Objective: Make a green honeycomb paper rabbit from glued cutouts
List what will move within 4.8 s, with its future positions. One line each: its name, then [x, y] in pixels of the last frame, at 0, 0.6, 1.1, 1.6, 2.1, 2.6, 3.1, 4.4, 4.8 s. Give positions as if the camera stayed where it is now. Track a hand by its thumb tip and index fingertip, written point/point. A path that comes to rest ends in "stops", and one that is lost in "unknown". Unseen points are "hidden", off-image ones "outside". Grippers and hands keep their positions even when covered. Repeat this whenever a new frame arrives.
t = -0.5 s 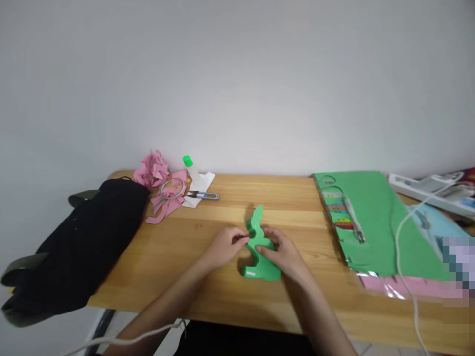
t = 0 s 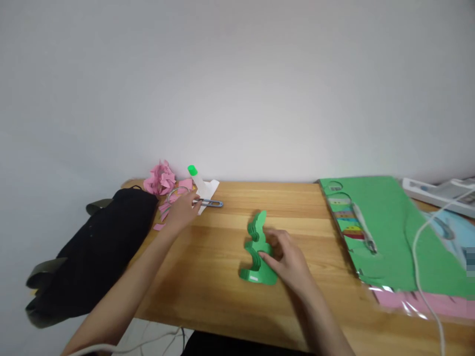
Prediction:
green paper rabbit cutout stack: [258, 251] [258, 252] [248, 276] stops
glue bottle with green cap: [197, 181] [198, 180] [235, 220] [212, 198] [196, 182] stops
roll of white double-sided tape: [177, 197] [177, 197] [177, 197] [177, 197] [177, 197] [178, 198] [224, 249] [202, 304] [203, 289]
blue-handled thread snips: [209, 203] [209, 203] [209, 203] [209, 203] [209, 203] [209, 203] [209, 203] [203, 201] [209, 190]
left hand: [199, 201]/[201, 201] [206, 185]/[201, 183] [239, 229]/[237, 224] unknown
right hand: [262, 250]/[263, 237] [268, 251]/[257, 248] [266, 230]/[260, 225] [267, 235]/[262, 232] [274, 235]/[269, 233] [272, 229]/[269, 227] [239, 247]/[234, 222] [203, 211]/[205, 203] [211, 195]/[213, 192]

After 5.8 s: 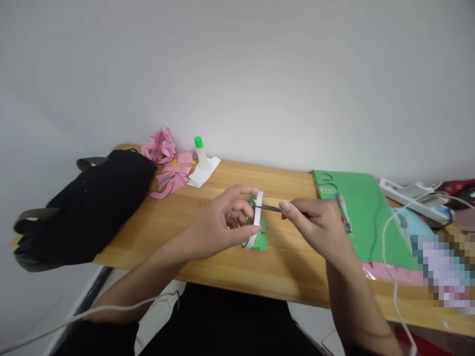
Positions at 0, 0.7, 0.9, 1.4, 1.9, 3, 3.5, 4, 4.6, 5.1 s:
roll of white double-sided tape: [254, 220] [252, 222] [251, 222] [226, 204] hidden [169, 177] stops
blue-handled thread snips: [276, 209] [275, 212] [275, 212] [282, 195] [283, 206] [270, 217] [274, 215] [279, 223] [264, 225] [263, 224]
small white tape strip: hidden hidden hidden [234, 183] hidden [257, 217] [258, 218] [258, 214] stops
left hand: [260, 229]/[259, 198] [260, 233]/[258, 200] [259, 234]/[258, 202] [232, 213]/[231, 181] [194, 183]/[192, 169] [254, 220]/[252, 224] [255, 217]/[256, 221] [259, 216]/[253, 215] [261, 215]/[255, 213] [261, 215]/[256, 214]
right hand: [278, 204]/[285, 225] [277, 206]/[286, 228] [277, 205]/[286, 228] [286, 193]/[288, 213] [288, 200]/[285, 222] [258, 223]/[259, 232] [260, 220]/[258, 229] [282, 224]/[264, 232] [271, 227]/[258, 243] [270, 227]/[260, 244]

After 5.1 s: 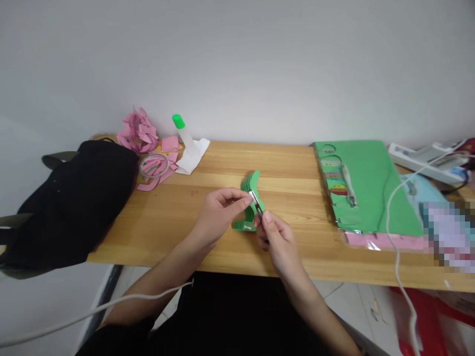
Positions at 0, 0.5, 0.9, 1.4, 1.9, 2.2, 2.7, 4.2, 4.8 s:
blue-handled thread snips: [258, 209] [258, 210] [258, 210] [260, 212] [264, 236] [263, 256] [263, 251] [281, 204] [266, 204]
small white tape strip: [252, 196] [251, 198] [251, 200] [252, 229] [247, 226] hidden hidden [262, 211] [250, 213]
left hand: [255, 199]/[250, 198] [254, 201]/[248, 200] [254, 204]/[248, 204] [255, 229]/[248, 229] [245, 222]/[253, 214] [247, 245]/[255, 236] [248, 242]/[261, 224] [247, 233]/[246, 202] [247, 231]/[245, 203]
right hand: [265, 212]/[256, 230] [264, 213]/[258, 232] [263, 214]/[263, 237] [267, 218]/[264, 239] [260, 239]/[264, 249] [261, 257]/[269, 272] [259, 255]/[269, 264] [267, 208]/[268, 215] [253, 210]/[255, 215]

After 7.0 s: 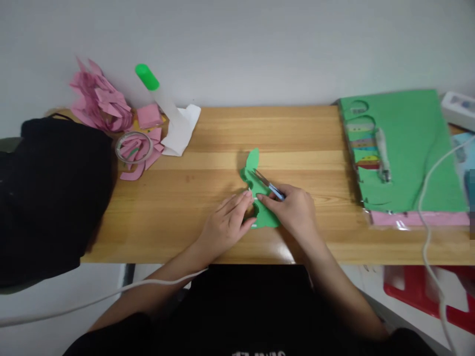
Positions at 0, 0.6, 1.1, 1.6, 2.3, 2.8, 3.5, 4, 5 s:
blue-handled thread snips: [269, 185] [285, 185] [290, 186] [292, 149] [256, 158] [255, 158] [255, 158] [256, 156] [258, 155]
small white tape strip: hidden hidden hidden [274, 159] [247, 170] stops
left hand: [253, 218]/[256, 193] [251, 212]/[255, 198] [256, 213]/[264, 199] [253, 206]/[254, 180] [244, 203]/[252, 181] [243, 202]/[251, 180] [243, 203]/[251, 180] [244, 204]/[253, 180] [244, 201]/[249, 182]
right hand: [258, 195]/[268, 202] [270, 194]/[269, 188] [269, 199]/[273, 203] [279, 159]/[282, 168] [250, 169]/[259, 175] [250, 169]/[257, 174] [251, 171]/[257, 176] [252, 169]/[259, 174] [251, 170]/[258, 171]

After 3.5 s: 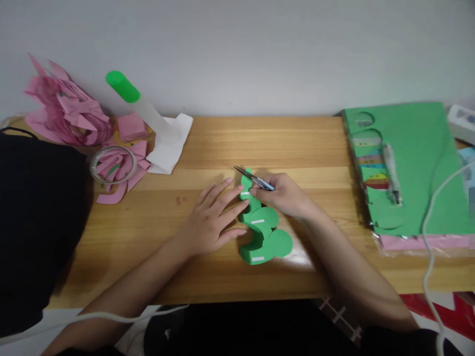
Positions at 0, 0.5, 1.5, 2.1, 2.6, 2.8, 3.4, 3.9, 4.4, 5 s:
green paper rabbit cutout stack: [260, 222] [260, 222] [260, 221] [258, 231] [258, 231] [258, 231] [261, 231] [263, 230] [264, 231] [254, 217]
blue-handled thread snips: [255, 179] [255, 178] [256, 175] [267, 166] [234, 188] [213, 188] [176, 158] [183, 161] stops
small white tape strip: [245, 194] [246, 193] [246, 195] [254, 194] stops
left hand: [242, 229]/[251, 203] [243, 229]/[253, 203] [243, 226]/[249, 204] [222, 195]/[228, 194] [245, 205]/[241, 201] [217, 195]/[209, 187] [170, 152]/[172, 157] [172, 170]/[166, 161] [242, 227]/[238, 219] [238, 221]/[233, 226]
right hand: [251, 194]/[258, 198] [252, 192]/[260, 196] [251, 191]/[258, 192] [265, 180]/[262, 174] [244, 216]/[235, 191] [238, 218]/[231, 191] [254, 196]/[247, 181] [259, 194]/[251, 182] [276, 230]/[274, 226] [254, 253]/[252, 247]

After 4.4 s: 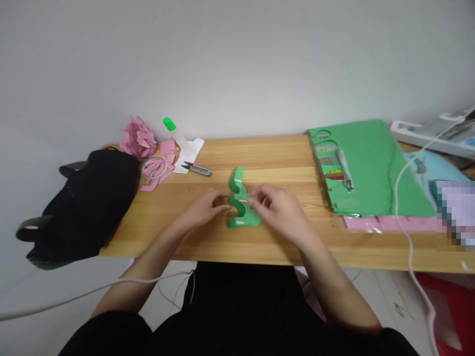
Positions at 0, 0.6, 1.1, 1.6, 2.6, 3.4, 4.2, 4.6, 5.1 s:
green paper rabbit cutout stack: [241, 202] [238, 199] [240, 191] [250, 191] [268, 187] [241, 147] stops
small white tape strip: [243, 201] [245, 198] [248, 196] [253, 198] [277, 192] hidden hidden hidden hidden
small white tape strip: [237, 180] [236, 176] [234, 172] [238, 174] [245, 171] [242, 143] stops
left hand: [230, 206]/[229, 203] [226, 199]/[224, 207] [237, 177]/[243, 186] [251, 185]/[253, 185] [242, 169]/[242, 171] [228, 136]/[225, 156] [226, 140]/[231, 159] stops
right hand: [247, 199]/[248, 200] [237, 224]/[236, 220] [243, 215]/[244, 219] [251, 182]/[252, 169] [249, 171]/[244, 155] [235, 145]/[241, 164] [234, 149]/[238, 166] [234, 150]/[240, 168] [238, 153]/[240, 168]

